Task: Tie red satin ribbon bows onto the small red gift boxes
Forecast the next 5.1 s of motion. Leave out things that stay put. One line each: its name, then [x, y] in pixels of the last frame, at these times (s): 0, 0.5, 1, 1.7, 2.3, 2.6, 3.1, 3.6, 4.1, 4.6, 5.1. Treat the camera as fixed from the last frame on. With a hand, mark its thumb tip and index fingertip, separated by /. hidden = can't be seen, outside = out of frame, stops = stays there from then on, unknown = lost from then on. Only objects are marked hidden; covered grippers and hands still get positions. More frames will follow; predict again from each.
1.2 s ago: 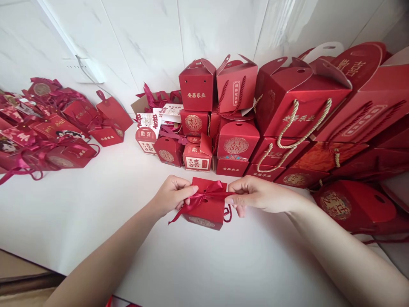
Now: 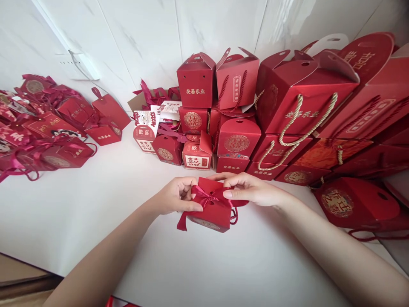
left hand: [204, 210]/[195, 200] [205, 213]/[199, 202] [206, 214]/[206, 202] [198, 210]/[185, 226] [201, 204]/[195, 214] [200, 209]/[185, 205] [199, 209]/[184, 210] [193, 212]/[178, 213] [206, 199]/[202, 203] [201, 193]/[191, 203] [197, 195]/[186, 201]
right hand: [224, 195]/[227, 205] [227, 194]/[240, 200] [223, 190]/[235, 201] [223, 186]/[227, 199] [226, 181]/[234, 196] [227, 179]/[236, 190] [227, 182]/[236, 196] [224, 185]/[237, 196] [223, 182]/[227, 197] [223, 184]/[225, 197] [225, 181]/[224, 195]

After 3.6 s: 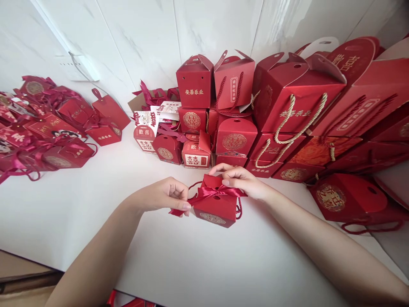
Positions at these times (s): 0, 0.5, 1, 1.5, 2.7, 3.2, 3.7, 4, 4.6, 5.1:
small red gift box with satin bow: [215, 202] [215, 203] [212, 205] [212, 205] [202, 195] [202, 194] [198, 193] [199, 192] [195, 199] [201, 207]
left hand: [193, 207]/[178, 209] [205, 195]/[201, 199] [200, 190]/[191, 199] [197, 192]/[186, 198] [200, 181]/[192, 187] [202, 185]/[195, 187] [204, 186]/[200, 182] [204, 184]/[201, 182] [198, 177]/[191, 187] [204, 193]/[182, 192]
right hand: [222, 181]/[235, 192] [221, 178]/[225, 193] [222, 180]/[223, 193] [223, 178]/[222, 191] [225, 201]/[234, 191] [219, 199]/[227, 189] [195, 216]/[188, 197] [194, 219]/[186, 218] [209, 215]/[204, 209] [214, 181]/[213, 199]

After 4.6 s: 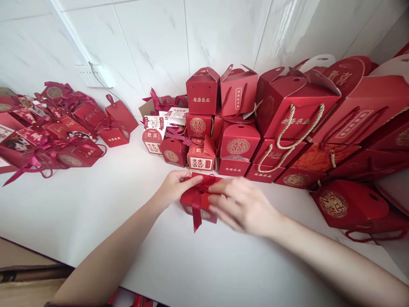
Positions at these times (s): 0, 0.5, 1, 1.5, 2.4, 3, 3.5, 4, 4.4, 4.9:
small red gift box with satin bow: [201, 199] [206, 207] [205, 207] [213, 213] [213, 214] [210, 211] [209, 212] [209, 214] [210, 213] [212, 212]
left hand: [204, 178]/[197, 188] [209, 194]/[188, 192] [209, 195]/[205, 197] [215, 204]/[212, 203] [217, 205]/[212, 205] [198, 190]/[199, 188] [205, 197]/[191, 204] [203, 198]/[190, 203] [203, 194]/[190, 203] [198, 195]/[189, 204]
right hand: [214, 213]/[209, 207] [219, 182]/[218, 199] [220, 186]/[218, 199] [215, 190]/[222, 197] [217, 189]/[225, 197] [221, 183]/[227, 195] [216, 199]/[217, 199] [215, 207]/[215, 206] [217, 198]/[217, 201] [225, 190]/[231, 198]

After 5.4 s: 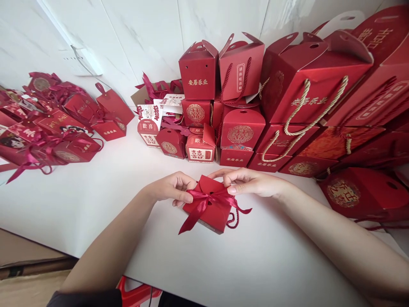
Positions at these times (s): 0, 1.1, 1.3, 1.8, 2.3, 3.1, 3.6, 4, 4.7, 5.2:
small red gift box with satin bow: [208, 206] [208, 202] [209, 200] [210, 201] [210, 203] [208, 205] [209, 203] [210, 204] [210, 173] [211, 193]
left hand: [195, 202]/[181, 198] [202, 179]/[203, 182] [209, 190]/[208, 191] [211, 189]/[209, 193] [213, 192]/[209, 192] [202, 207]/[205, 190] [189, 183]/[191, 179] [189, 227]/[211, 169] [206, 192]/[200, 156] [184, 176]/[195, 166]
right hand: [229, 193]/[238, 196] [237, 178]/[242, 194] [236, 197]/[242, 209] [243, 189]/[243, 192] [231, 182]/[230, 187] [242, 176]/[238, 177] unknown

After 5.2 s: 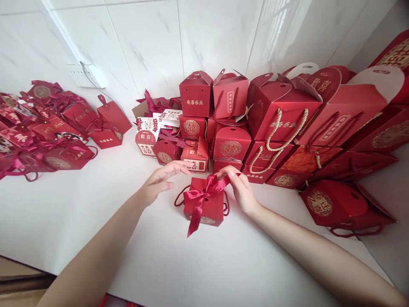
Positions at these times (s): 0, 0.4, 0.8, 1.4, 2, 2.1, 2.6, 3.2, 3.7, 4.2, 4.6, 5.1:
small red gift box with satin bow: [204, 201] [205, 206] [206, 208] [197, 203] [198, 213] [198, 213] [201, 214] [200, 219] [199, 219] [198, 219] [199, 218] [193, 208]
left hand: [180, 184]/[191, 175] [207, 199]/[207, 194] [205, 199]/[205, 200] [197, 192]/[197, 195] [205, 211]/[200, 204] [205, 211]/[203, 204] [204, 213]/[205, 206] [203, 219]/[201, 213] [199, 217]/[203, 202] [187, 198]/[172, 204] [191, 199]/[174, 206] [185, 189]/[173, 199]
right hand: [228, 170]/[219, 177] [222, 177]/[229, 184] [226, 201]/[236, 214] [227, 218]/[226, 221] [221, 214]/[212, 210] [218, 215]/[211, 212] [218, 203]/[220, 206] [208, 197]/[216, 206] [209, 197]/[210, 199] [208, 196]/[221, 206] [206, 194]/[220, 201] [202, 245]/[195, 239]

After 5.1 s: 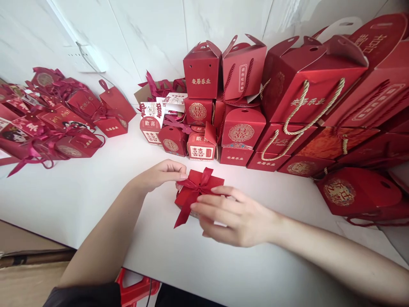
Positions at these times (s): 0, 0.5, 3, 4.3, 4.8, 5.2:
small red gift box with satin bow: [199, 194] [195, 194] [95, 138] stops
small dark red gift box with gold emblem: [173, 141] [173, 141] [172, 141] [160, 165] stops
loose dark red satin ribbon: [178, 125] [178, 125] [173, 126] [177, 188] [155, 103] [176, 115]
left hand: [190, 176]/[179, 185] [188, 169]/[181, 177] [173, 154]/[160, 130] [169, 202]/[171, 203] [153, 121]/[142, 124] [182, 112]/[178, 110]
right hand: [209, 231]/[203, 225] [203, 240]/[184, 241] [215, 183]/[216, 187] stops

